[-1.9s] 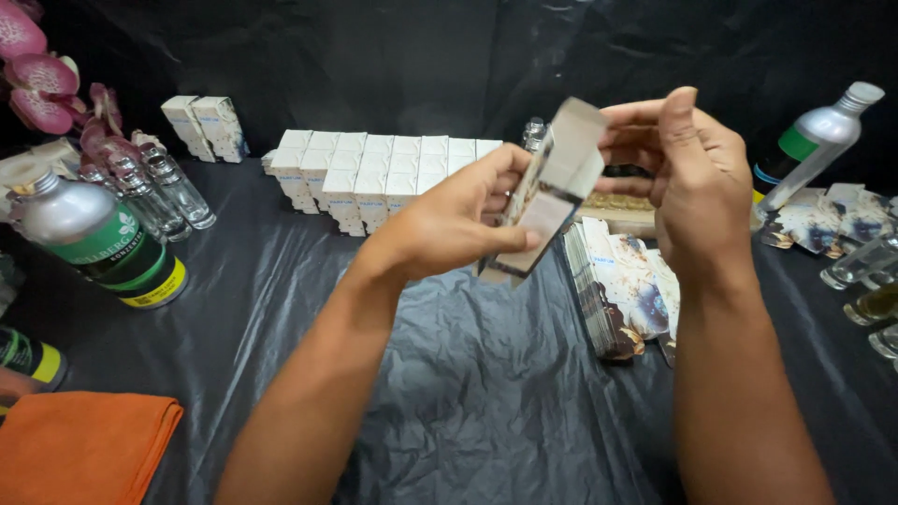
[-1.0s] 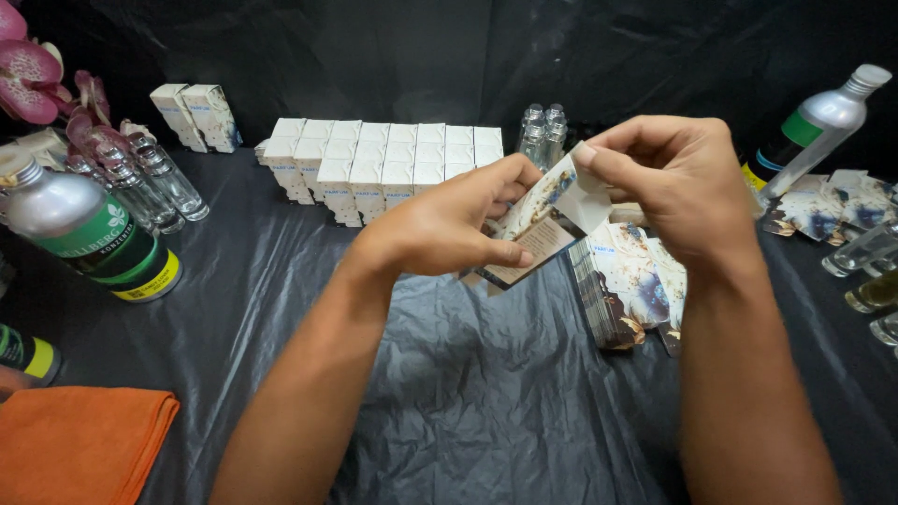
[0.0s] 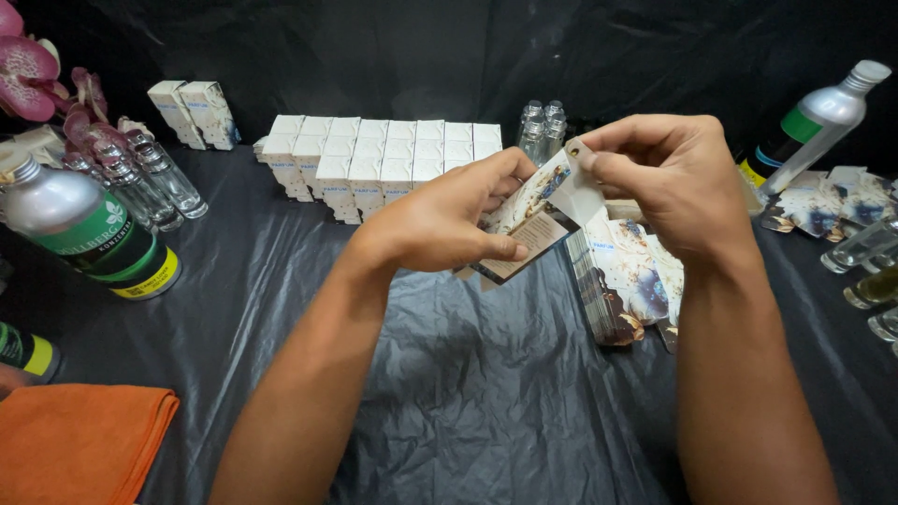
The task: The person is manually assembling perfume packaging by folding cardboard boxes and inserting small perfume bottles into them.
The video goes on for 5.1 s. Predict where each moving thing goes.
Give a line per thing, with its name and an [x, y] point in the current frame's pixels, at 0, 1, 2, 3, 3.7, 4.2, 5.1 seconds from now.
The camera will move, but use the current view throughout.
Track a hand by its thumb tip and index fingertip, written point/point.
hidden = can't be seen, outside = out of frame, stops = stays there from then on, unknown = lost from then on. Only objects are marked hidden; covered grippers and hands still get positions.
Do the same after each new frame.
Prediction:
printed cardboard perfume box: [536, 216] [529, 172] [528, 229] [539, 238] [540, 238] [540, 239] [546, 193]
left hand: [531, 259]/[541, 202] [535, 209]/[527, 150] [530, 259]/[537, 221] [552, 275]/[559, 206] [549, 278]/[553, 212] [549, 278]/[558, 205] [554, 230]/[540, 144]
right hand: [579, 158]/[576, 147] [561, 208]/[561, 134] [616, 118]/[585, 126] [573, 163]/[573, 159] [567, 164]/[568, 160] [569, 166]/[567, 162] [630, 119]/[636, 101]

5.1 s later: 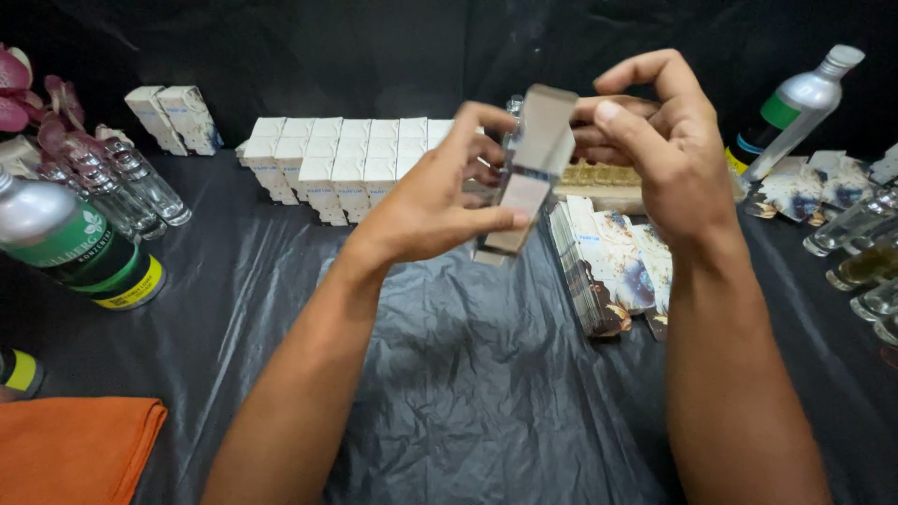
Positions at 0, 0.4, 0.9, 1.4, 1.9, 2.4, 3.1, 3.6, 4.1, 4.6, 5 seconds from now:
printed cardboard perfume box: [522, 185] [520, 171] [523, 173] [519, 182] [520, 202] [518, 202] [522, 212] [513, 219] [507, 171] [522, 231] [504, 246]
left hand: [531, 222]/[514, 137] [533, 200]/[504, 100] [534, 207]/[509, 110] [534, 208]/[526, 119] [538, 221]/[532, 158] [534, 219]/[508, 142] [530, 240]/[541, 152] [527, 232]/[542, 169] [504, 157]/[460, 107] [511, 258]/[497, 230] [509, 264]/[496, 233]
right hand: [601, 108]/[607, 90] [560, 146]/[564, 95] [561, 138]/[577, 97] [555, 164]/[546, 126] [567, 114]/[560, 104] [548, 154]/[551, 136] [553, 165]/[561, 157] [548, 173]/[559, 179] [530, 205]/[536, 138] [500, 241]/[518, 148] [643, 121]/[642, 130]

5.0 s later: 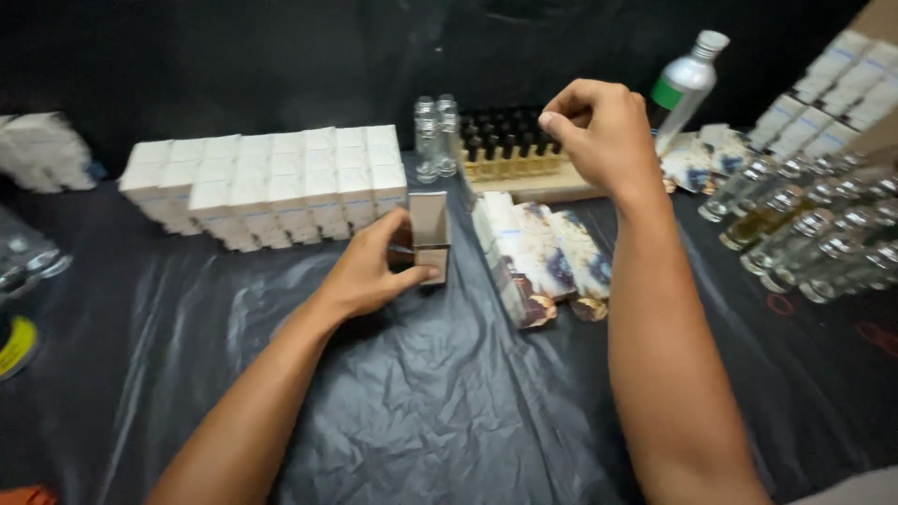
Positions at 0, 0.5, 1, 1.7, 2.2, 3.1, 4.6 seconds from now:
printed cardboard perfume box: [429, 252] [440, 253] [444, 252] [419, 274] [419, 275] [413, 278] [410, 279]
small black-capped perfume bottle: hidden [558, 158] [574, 141] [410, 234] [406, 266] hidden hidden
left hand: [437, 271]/[420, 241] [451, 280]/[437, 242] [456, 277]/[440, 246] [427, 307]/[411, 262] [427, 302]/[409, 262] [419, 302]/[406, 258] [409, 280]/[408, 249]
right hand: [545, 116]/[546, 124] [562, 150]/[554, 137] [582, 124]/[579, 110] [428, 215]/[428, 195] [413, 261]/[410, 243] [405, 255]/[403, 247] [415, 239]/[408, 226]

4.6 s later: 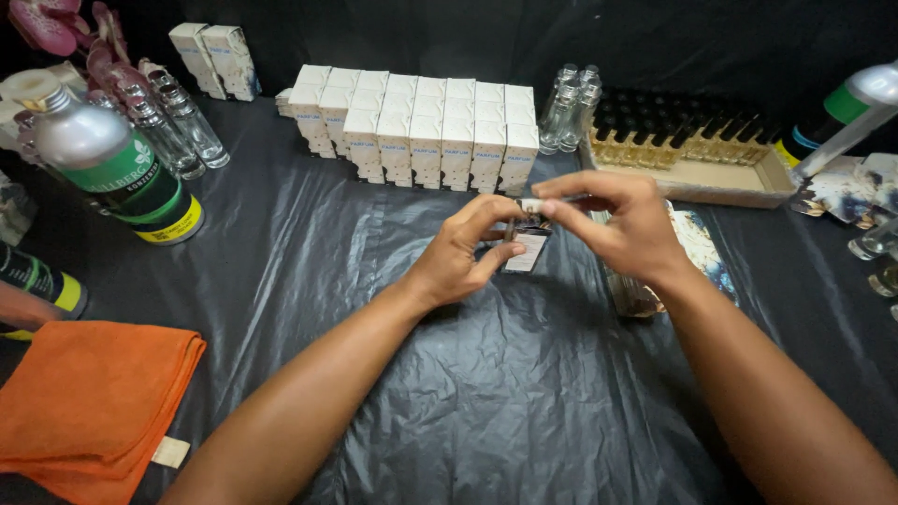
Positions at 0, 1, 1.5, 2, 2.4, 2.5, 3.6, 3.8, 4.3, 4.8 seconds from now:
printed cardboard perfume box: [526, 241] [526, 233] [524, 232] [516, 223] [331, 140] [302, 144] [320, 147] stops
left hand: [522, 243]/[530, 212] [504, 226]/[499, 202] [520, 247]/[508, 197] [514, 241]/[504, 190] [335, 167]/[316, 113] [311, 167]/[285, 120] [333, 171]/[313, 139] [346, 177]/[309, 136] stops
right hand: [544, 203]/[540, 188] [524, 234]/[538, 215] [504, 178]/[551, 210] [583, 135]/[576, 194] [559, 207]/[566, 256] [541, 232]/[560, 278] [518, 271]/[540, 307] [516, 273]/[535, 308] stops

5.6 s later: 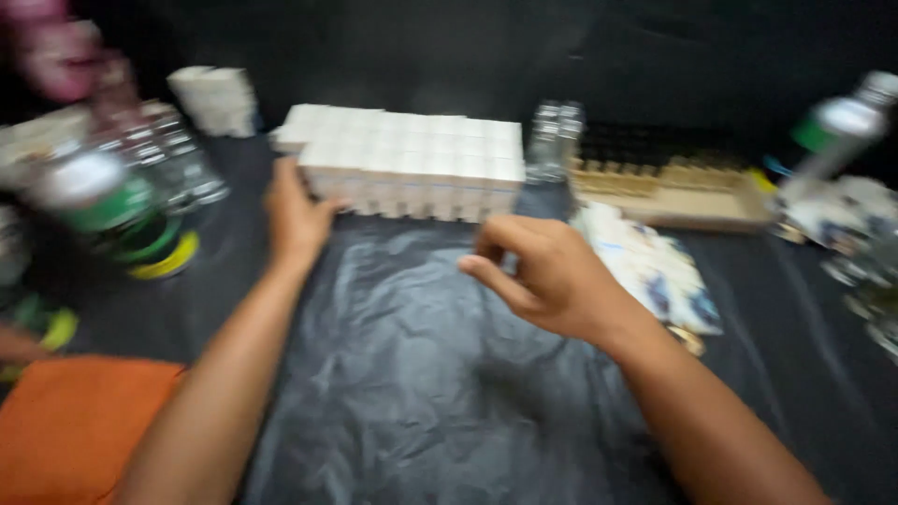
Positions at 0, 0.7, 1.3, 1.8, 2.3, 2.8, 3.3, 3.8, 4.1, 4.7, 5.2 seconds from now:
printed cardboard perfume box: [681, 283] [681, 283] [681, 289] [706, 277] [603, 209] [591, 222] [598, 231] [593, 206] [585, 187] [574, 203] [564, 195]
left hand: [349, 195]/[307, 161] [450, 151]/[399, 130] [604, 252]/[590, 242] [608, 251]/[590, 239] [626, 246]/[578, 189] [588, 252]/[615, 191] [595, 274]/[612, 203] [576, 215]/[569, 203] [558, 204]/[556, 196] [574, 203]/[559, 186] [552, 203]/[537, 177]
right hand: [468, 262]/[488, 265] [679, 271]/[693, 259] [666, 280]/[692, 271] [705, 263]/[718, 254] [594, 206]/[622, 201] [572, 228]/[599, 142] [584, 220]/[603, 157] [590, 201]/[627, 188] [582, 191]/[618, 188] [596, 175]/[612, 181] [590, 180]/[600, 178]

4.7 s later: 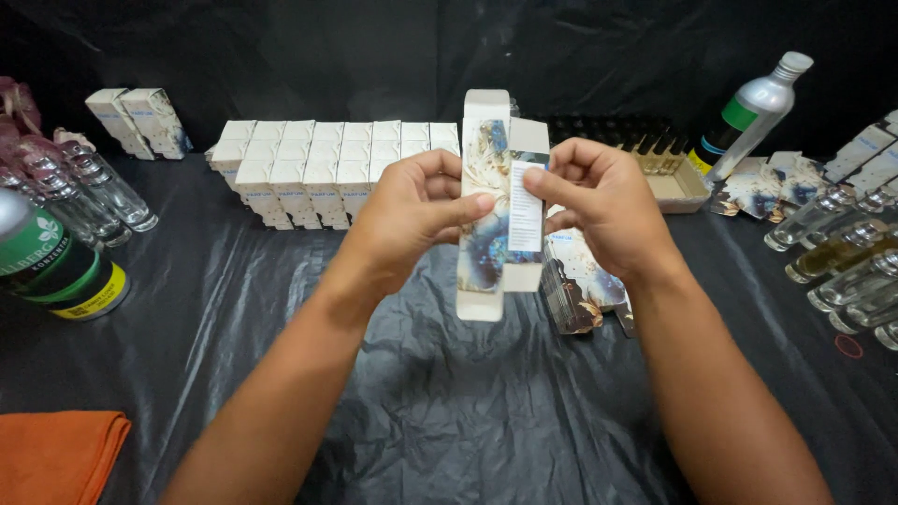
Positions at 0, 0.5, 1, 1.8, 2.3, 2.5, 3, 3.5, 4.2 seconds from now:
printed cardboard perfume box: [501, 205] [492, 197] [492, 193] [511, 234] [511, 244] stops
left hand: [501, 204]/[486, 188] [484, 205]/[467, 180] [498, 188]/[490, 160] [512, 274]/[513, 215] [513, 282]/[519, 228] [511, 279]/[515, 226] [517, 282]/[525, 227] stops
right hand: [522, 174]/[540, 178] [516, 180]/[527, 177] [513, 190]/[525, 172] [554, 148]/[542, 162] [533, 186]/[533, 175] [537, 188]/[531, 174] [544, 185]/[532, 169] [541, 185]/[531, 172] [544, 198]/[533, 173]

